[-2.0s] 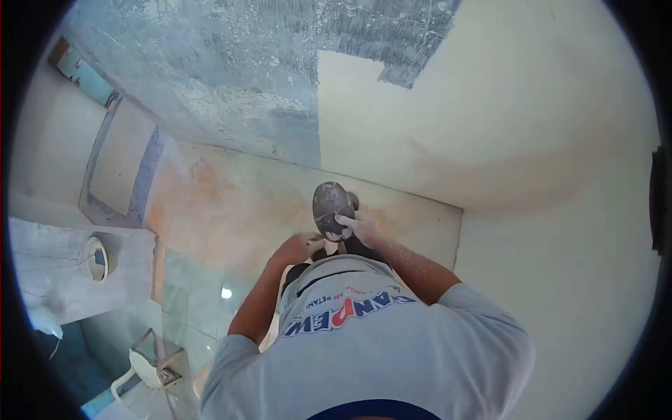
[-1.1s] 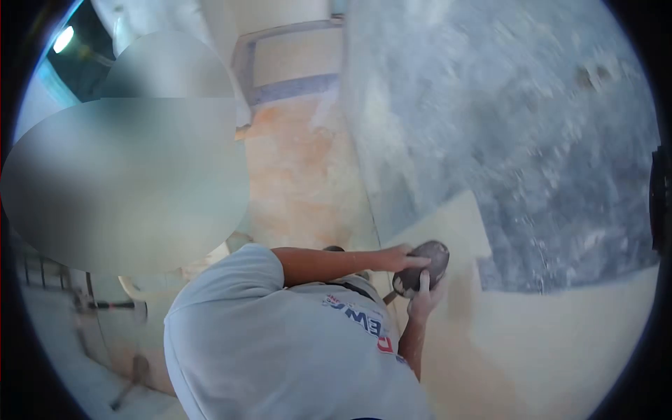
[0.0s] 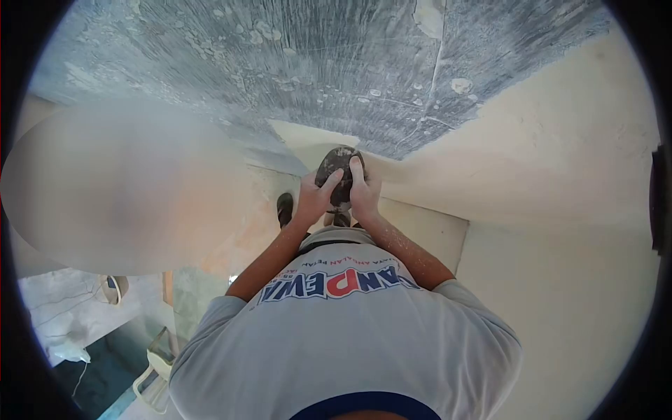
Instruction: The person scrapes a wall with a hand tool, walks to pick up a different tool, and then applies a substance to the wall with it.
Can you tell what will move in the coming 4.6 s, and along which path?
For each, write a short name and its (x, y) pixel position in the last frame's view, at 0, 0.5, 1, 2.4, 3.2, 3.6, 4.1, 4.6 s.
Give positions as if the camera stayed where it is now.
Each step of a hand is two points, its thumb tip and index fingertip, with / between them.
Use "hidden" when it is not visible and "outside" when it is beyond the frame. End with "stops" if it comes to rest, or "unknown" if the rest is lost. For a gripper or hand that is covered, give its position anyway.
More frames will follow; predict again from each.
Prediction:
left hand: (339, 173)/(342, 172) (339, 170)/(340, 171) (339, 169)/(340, 174) (337, 171)/(337, 169) (338, 163)/(338, 162) (340, 160)/(339, 158) stops

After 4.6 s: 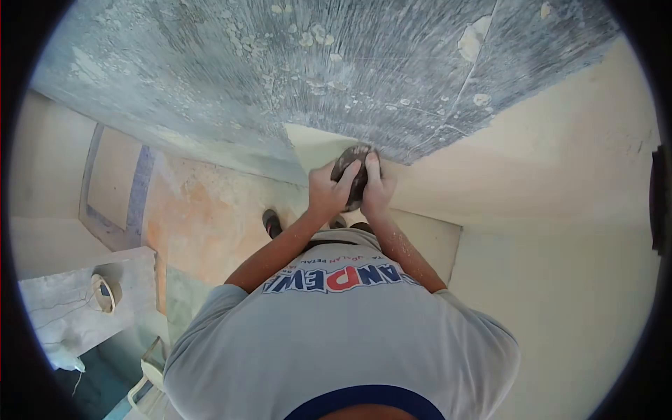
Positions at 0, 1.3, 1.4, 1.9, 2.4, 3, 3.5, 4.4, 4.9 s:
oval metal trowel with wooden handle: (355, 177) (355, 185) (360, 178) (364, 180) (369, 195) (437, 233) (436, 270) (396, 273) (385, 273)
left hand: (356, 162)/(353, 161) (356, 170)/(353, 167) (361, 167)/(358, 164) (364, 167)/(360, 167) (369, 180)/(361, 183) (383, 176)/(385, 153) (391, 221)/(399, 196) (264, 342)/(268, 342) (267, 301)/(265, 297)
right hand: (374, 155)/(362, 159) (371, 161)/(361, 164) (371, 164)/(361, 168) (382, 159)/(369, 161) (386, 172)/(376, 175) (460, 223)/(448, 219) (455, 267)/(444, 260) (393, 278)/(394, 278) (386, 278)/(392, 280)

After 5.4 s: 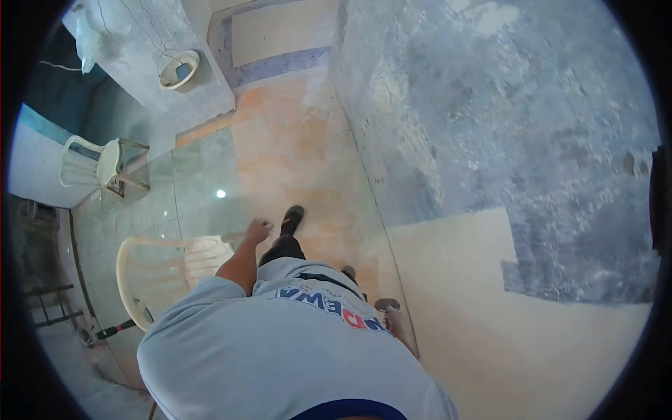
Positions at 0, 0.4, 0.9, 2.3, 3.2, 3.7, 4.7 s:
oval metal trowel with wooden handle: (387, 306) (381, 269) (381, 288) (396, 289) (486, 290) (481, 304) (472, 260)
left hand: (272, 225)/(270, 229) (229, 203)/(226, 206) (268, 155)/(267, 161) (409, 224)/(406, 224) (492, 290)/(493, 265) (488, 295)/(485, 294) (478, 259)/(473, 259)
right hand: (388, 305)/(386, 311) (380, 274)/(377, 278) (380, 291)/(376, 298) (388, 289)/(388, 290) (470, 329)/(474, 318) (476, 318)/(479, 307) (486, 262)/(470, 268)

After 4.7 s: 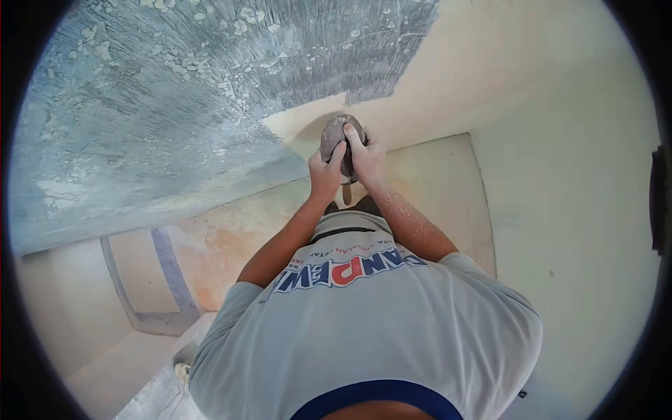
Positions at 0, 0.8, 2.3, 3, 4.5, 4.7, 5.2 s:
oval metal trowel with wooden handle: (343, 148) (348, 138) (347, 136) (347, 131) (345, 142) (345, 138) (346, 148)
left hand: (342, 143)/(344, 143) (344, 130)/(347, 131) (342, 129)/(344, 127) (343, 126)/(346, 127) (341, 133)/(342, 134) stops
right hand: (349, 127)/(356, 145) (354, 117)/(357, 130) (353, 113)/(357, 130) (355, 112)/(357, 126) (350, 120)/(354, 137) (351, 118)/(355, 136) (351, 121)/(358, 140)

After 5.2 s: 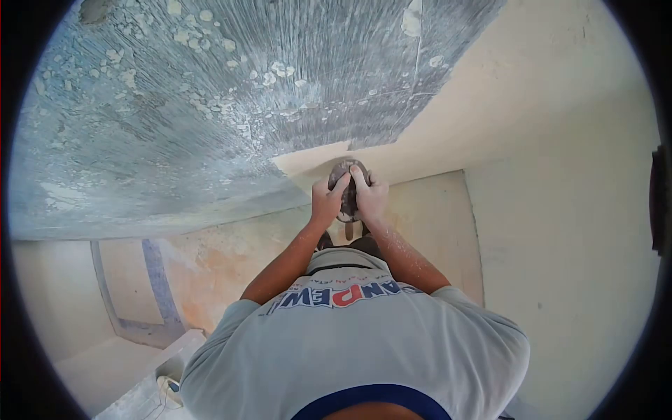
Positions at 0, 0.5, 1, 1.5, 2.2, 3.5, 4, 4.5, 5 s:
oval metal trowel with wooden handle: (349, 190) (349, 174) (349, 181) (349, 187) (351, 190) (358, 175) (349, 195) (348, 181) (348, 188)
left hand: (346, 173)/(346, 175) (347, 163)/(349, 165) (347, 165)/(347, 167) (346, 168)/(345, 169) (351, 162)/(349, 168) (359, 151)/(356, 155) (344, 187)/(347, 193) (346, 180)/(348, 181) (347, 182)/(349, 183)
right hand: (355, 164)/(360, 183) (356, 155)/(357, 169) (357, 159)/(356, 170) (356, 164)/(353, 172) (359, 159)/(360, 174) (367, 146)/(365, 164) (357, 182)/(354, 187) (353, 169)/(353, 174) (353, 169)/(355, 177)

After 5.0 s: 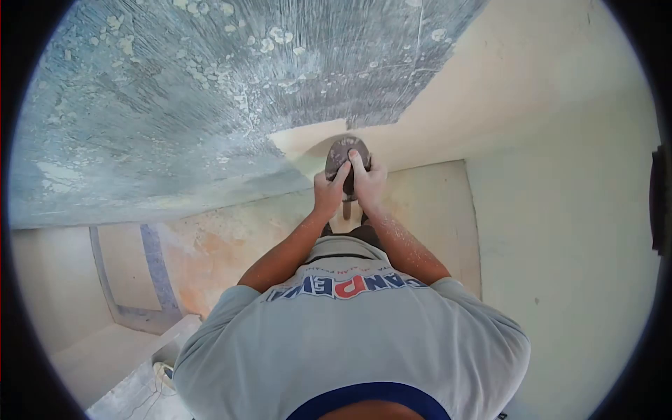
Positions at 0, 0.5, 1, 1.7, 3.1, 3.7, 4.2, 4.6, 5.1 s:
oval metal trowel with wooden handle: (348, 168) (347, 159) (348, 157) (349, 147) (347, 159) (349, 160) (352, 165) (350, 169) (353, 143)
left hand: (346, 161)/(348, 164) (346, 158)/(347, 162) (345, 156)/(347, 159) (346, 143)/(347, 141) (345, 147)/(347, 145) (348, 141)/(350, 139) (349, 144)/(352, 141) (349, 145)/(349, 144) (353, 123)/(351, 132)
right hand: (353, 148)/(355, 158) (354, 145)/(355, 152) (354, 143)/(355, 155) (356, 133)/(356, 143) (355, 139)/(357, 151) (357, 135)/(359, 153) (358, 140)/(359, 152) (358, 140)/(359, 155) (363, 118)/(361, 132)

